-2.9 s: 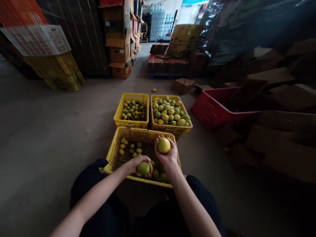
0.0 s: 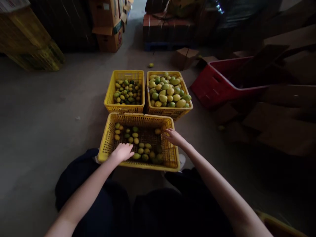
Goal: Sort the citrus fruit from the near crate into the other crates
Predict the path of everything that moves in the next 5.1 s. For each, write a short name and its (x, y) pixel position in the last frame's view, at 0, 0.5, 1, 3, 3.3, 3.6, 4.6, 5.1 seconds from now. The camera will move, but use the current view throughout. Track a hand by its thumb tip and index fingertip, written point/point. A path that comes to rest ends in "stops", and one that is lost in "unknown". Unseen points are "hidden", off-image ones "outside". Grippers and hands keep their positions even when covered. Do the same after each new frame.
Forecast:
smooth green lemon with pale side: hidden hidden hidden (169, 130) (162, 132) (152, 136) (142, 134) (141, 134)
bumpy green lemon: hidden hidden hidden hidden (129, 135) (136, 133) (128, 135) (124, 137)
left hand: (133, 152)/(131, 146) (128, 153)/(125, 153) (130, 159)/(128, 158) (133, 148)/(129, 146) (130, 139)/(130, 132) (132, 132)/(136, 128) (129, 144)/(130, 127) (123, 134)/(128, 130)
right hand: (164, 135)/(163, 133) (147, 155)/(148, 154) (148, 153)/(150, 153) (169, 119)/(168, 123) (163, 123)/(161, 124) (155, 130)/(151, 127) (138, 140)/(140, 129) (138, 138)/(141, 128)

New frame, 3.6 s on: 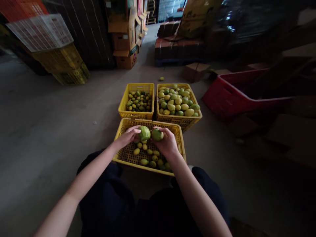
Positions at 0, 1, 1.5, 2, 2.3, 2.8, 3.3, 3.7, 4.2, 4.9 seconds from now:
smooth green lemon with pale side: (157, 135) (149, 131) (148, 132) (151, 132) (160, 135) (154, 137) (155, 135) (156, 134) (152, 130) (151, 128)
bumpy green lemon: (144, 133) (137, 133) (135, 134) (136, 134) (138, 135) (140, 135) (138, 134) (140, 134) (138, 132) (136, 127)
left hand: (141, 131)/(145, 129) (138, 140)/(140, 127) (134, 131)/(138, 129) (133, 129)/(139, 130) (135, 130)/(143, 132) (135, 129)/(145, 133) (134, 129)/(143, 132) (135, 128)/(144, 132) (134, 128)/(143, 130) (130, 123)/(141, 125)
right hand: (160, 130)/(157, 127) (145, 136)/(148, 127) (146, 134)/(148, 127) (153, 129)/(153, 126) (161, 130)/(160, 129) (153, 131)/(152, 130) (153, 129)/(153, 128) (154, 129)/(155, 128) (154, 126)/(152, 123) (153, 123)/(150, 123)

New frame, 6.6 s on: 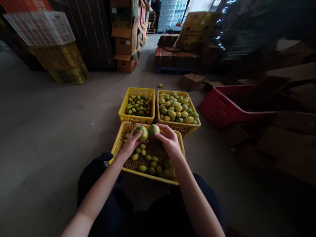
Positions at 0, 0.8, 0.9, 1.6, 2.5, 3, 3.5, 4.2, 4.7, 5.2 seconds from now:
smooth green lemon with pale side: (154, 132) (143, 136) (144, 136) (142, 135) (139, 137) (136, 149) (141, 129) hidden hidden hidden
bumpy green lemon: (142, 134) (141, 146) (142, 146) (164, 138) (152, 137) (149, 152) (166, 153) (154, 175) hidden hidden
left hand: (142, 130)/(144, 125) (140, 135)/(143, 135) (142, 136)/(143, 136) (146, 140)/(138, 130) (134, 133)/(137, 132) (143, 151)/(142, 144) (137, 120)/(138, 119) (130, 170)/(130, 163) (109, 166)/(109, 161) (105, 170)/(105, 163)
right hand: (154, 134)/(157, 126) (135, 158)/(139, 134) (136, 155)/(140, 135) (154, 143)/(167, 129) (158, 141)/(156, 133) (145, 154)/(145, 149) (162, 151)/(161, 149) (150, 169)/(151, 169) (147, 123)/(145, 125) (150, 163)/(150, 161)

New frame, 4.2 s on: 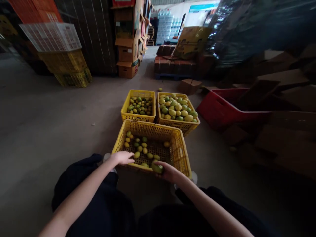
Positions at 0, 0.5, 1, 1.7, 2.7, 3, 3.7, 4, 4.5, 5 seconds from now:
plump pale yellow lemon: (137, 155) (137, 155) (137, 155) (137, 155) (137, 153) (137, 151) (149, 129) (147, 127) (148, 127) (154, 125)
light green lemon: hidden hidden hidden hidden (181, 148) (180, 145) (168, 130) (162, 123) (161, 129) (168, 128)
left hand: (133, 161)/(133, 157) (112, 158)/(112, 154) (109, 161)/(108, 157) (116, 156)/(117, 150) (140, 156)/(138, 154) (142, 154)/(139, 150) (156, 134)/(152, 122) (153, 132)/(149, 120) (147, 115)/(152, 126) (158, 124)/(154, 121)
right hand: (153, 161)/(154, 161) (149, 117)/(147, 120) (152, 160)/(152, 158) (152, 154)/(153, 150) (179, 149)/(179, 145) (178, 146)/(180, 142) (165, 132)/(169, 124) (159, 126)/(162, 118) (164, 122)/(158, 127) (166, 127)/(166, 125)

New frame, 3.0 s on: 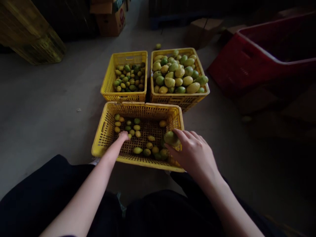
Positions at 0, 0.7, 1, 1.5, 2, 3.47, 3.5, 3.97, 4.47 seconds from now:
plump pale yellow lemon: (128, 136) (118, 125) (112, 123) (113, 123) (119, 121) (115, 102) (115, 102) (115, 100) (112, 104)
light green lemon: (171, 138) (140, 131) (127, 120) (127, 131) (137, 128) (140, 112) (141, 111) (135, 109) (138, 119)
left hand: (132, 140)/(130, 136) (121, 139)/(114, 118) (114, 138)/(106, 116) (94, 109)/(113, 124) (109, 130)/(116, 117) (101, 108)/(107, 106) (101, 107)/(106, 105) (103, 106)/(106, 96) (100, 105)/(110, 100)
right hand: (167, 141)/(170, 133) (134, 136)/(142, 118) (122, 127)/(128, 109) (128, 119)/(123, 126) (129, 131)/(138, 121) (144, 108)/(143, 108) (145, 107)/(143, 107) (139, 109)/(140, 107) (143, 111)/(137, 114)

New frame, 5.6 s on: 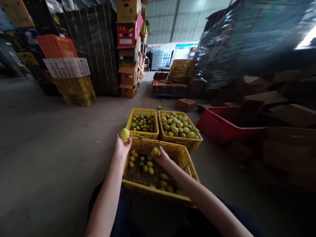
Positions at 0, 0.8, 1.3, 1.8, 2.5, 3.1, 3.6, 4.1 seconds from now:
plump pale yellow lemon: (125, 135) (137, 142) (159, 129) (173, 121) hidden hidden hidden hidden
blemished yellow-green lemon: (164, 176) (164, 176) (164, 176) (164, 176) (164, 176) (164, 176) (161, 177) (172, 140)
left hand: (122, 133)/(126, 130) (134, 140)/(139, 137) unknown
right hand: (158, 143)/(154, 144) (159, 151)/(156, 149) (184, 150)/(182, 150) (203, 156)/(202, 159) (188, 149)/(189, 148) (165, 173)/(165, 172) (159, 175)/(160, 176) (169, 135)/(168, 138)

